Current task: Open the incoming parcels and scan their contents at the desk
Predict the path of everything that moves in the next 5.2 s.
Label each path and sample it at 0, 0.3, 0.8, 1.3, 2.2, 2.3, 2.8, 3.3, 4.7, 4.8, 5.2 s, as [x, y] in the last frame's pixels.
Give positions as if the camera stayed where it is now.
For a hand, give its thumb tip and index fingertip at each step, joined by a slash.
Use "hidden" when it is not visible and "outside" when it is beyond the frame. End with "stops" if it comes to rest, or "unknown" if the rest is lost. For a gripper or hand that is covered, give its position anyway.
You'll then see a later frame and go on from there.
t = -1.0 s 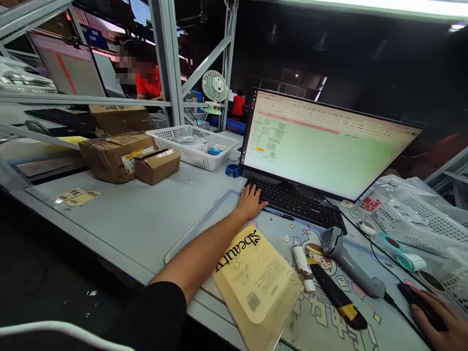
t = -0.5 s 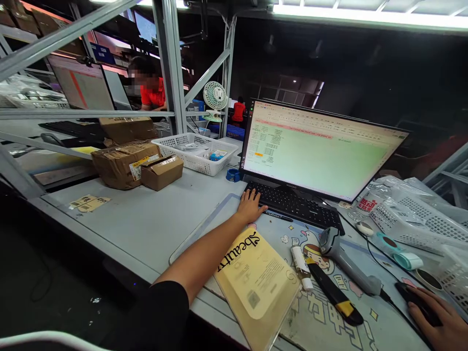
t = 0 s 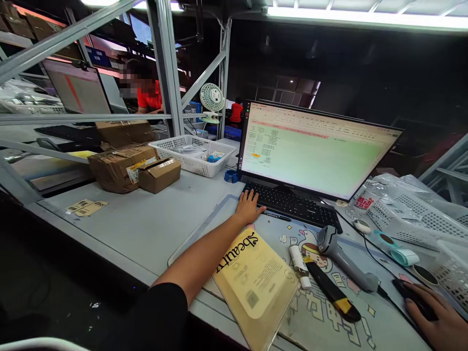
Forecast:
small white bottle: [299, 266] [299, 266] [299, 266] [299, 266] [299, 266] [299, 266] [299, 266] [303, 268] [277, 220] stops
grey barcode scanner: [343, 258] [343, 258] [343, 258] [343, 258] [343, 258] [343, 258] [343, 258] [342, 254] [335, 243] [343, 243] [355, 246]
black computer mouse: [415, 299] [415, 298] [417, 299] [420, 302] [416, 298] [417, 298] [417, 297] hidden [436, 314] stops
right hand: [405, 297]/[404, 285] [404, 297]/[404, 283] [409, 299]/[408, 283] [412, 301]/[410, 286] [408, 298]/[408, 283] [409, 297]/[408, 283] [409, 296]/[408, 285] [352, 261]/[355, 253] [333, 254]/[333, 245] [339, 249]/[345, 241] [349, 245]/[363, 238]

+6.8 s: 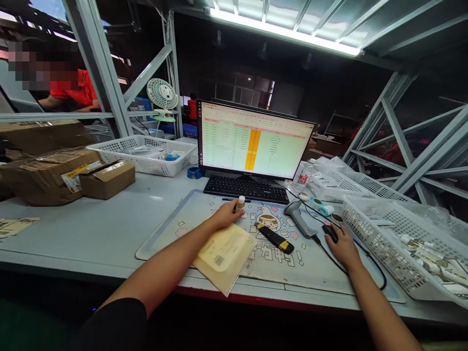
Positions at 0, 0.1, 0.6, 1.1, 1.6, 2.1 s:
small white bottle: [240, 204] [240, 204] [240, 204] [239, 204] [244, 211] [351, 196]
right hand: [328, 233]/[331, 225] [327, 233]/[331, 224] [327, 233]/[330, 226] [328, 225]/[332, 219] [246, 214]/[246, 206] [355, 197]/[348, 202]

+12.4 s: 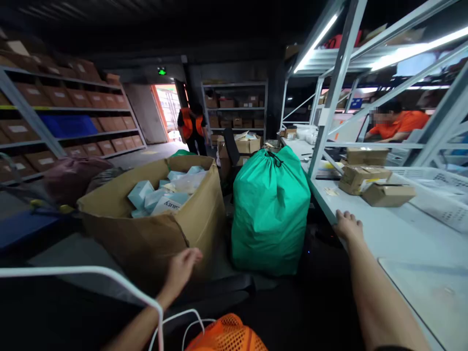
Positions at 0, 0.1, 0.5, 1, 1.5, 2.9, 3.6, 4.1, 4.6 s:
green drawstring sack: [271, 210] [271, 210] [271, 210] [271, 210] [271, 199] [263, 205] [260, 203] [265, 205] [267, 199]
right hand: [335, 223]/[337, 213] [335, 223]/[337, 212] [335, 224]/[338, 214] [337, 223]/[337, 212] [337, 223]/[337, 210] [297, 190]/[299, 186] [294, 193]/[292, 192] [289, 192]/[287, 188] [285, 174]/[282, 179]

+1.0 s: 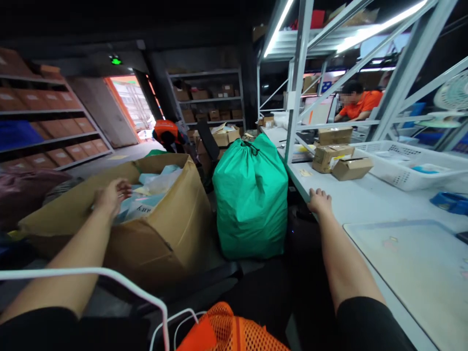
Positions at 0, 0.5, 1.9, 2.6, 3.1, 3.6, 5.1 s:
green drawstring sack: [251, 198] [252, 188] [246, 195] [243, 193] [248, 194] [248, 189] [245, 177]
left hand: [132, 176]/[135, 180] [252, 147]/[249, 141] [267, 202]/[260, 205] [254, 182]/[253, 181] [262, 160]/[256, 165] [253, 136]/[251, 140] unknown
right hand: [312, 200]/[312, 190] [313, 199]/[313, 188] [272, 174]/[275, 170] [271, 177]/[270, 177] [266, 177]/[265, 174] [258, 159]/[257, 165] [286, 187]/[283, 195]

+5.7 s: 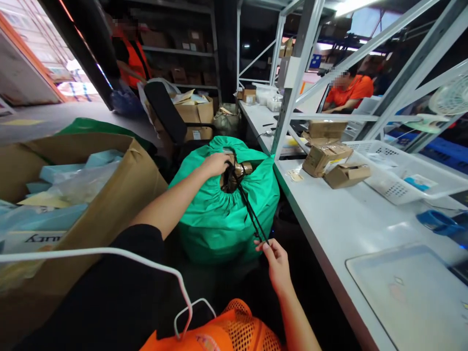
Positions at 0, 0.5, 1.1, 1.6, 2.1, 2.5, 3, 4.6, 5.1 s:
green drawstring sack: [225, 202] [226, 202] [228, 209] [227, 215] [224, 207] [224, 205] [224, 200] [206, 198] [210, 199]
left hand: [228, 166]/[230, 164] [232, 160]/[225, 164] [221, 213]/[213, 221] outside outside/[257, 347] [237, 294]/[229, 295] [227, 167]/[233, 163] [242, 149]/[245, 150] [123, 110]/[133, 119]
right hand: [264, 241]/[259, 249] [266, 242]/[260, 248] [268, 239]/[268, 247] [261, 199]/[263, 190] [244, 190]/[244, 185] [295, 195]/[291, 199] [263, 220]/[259, 214] unknown

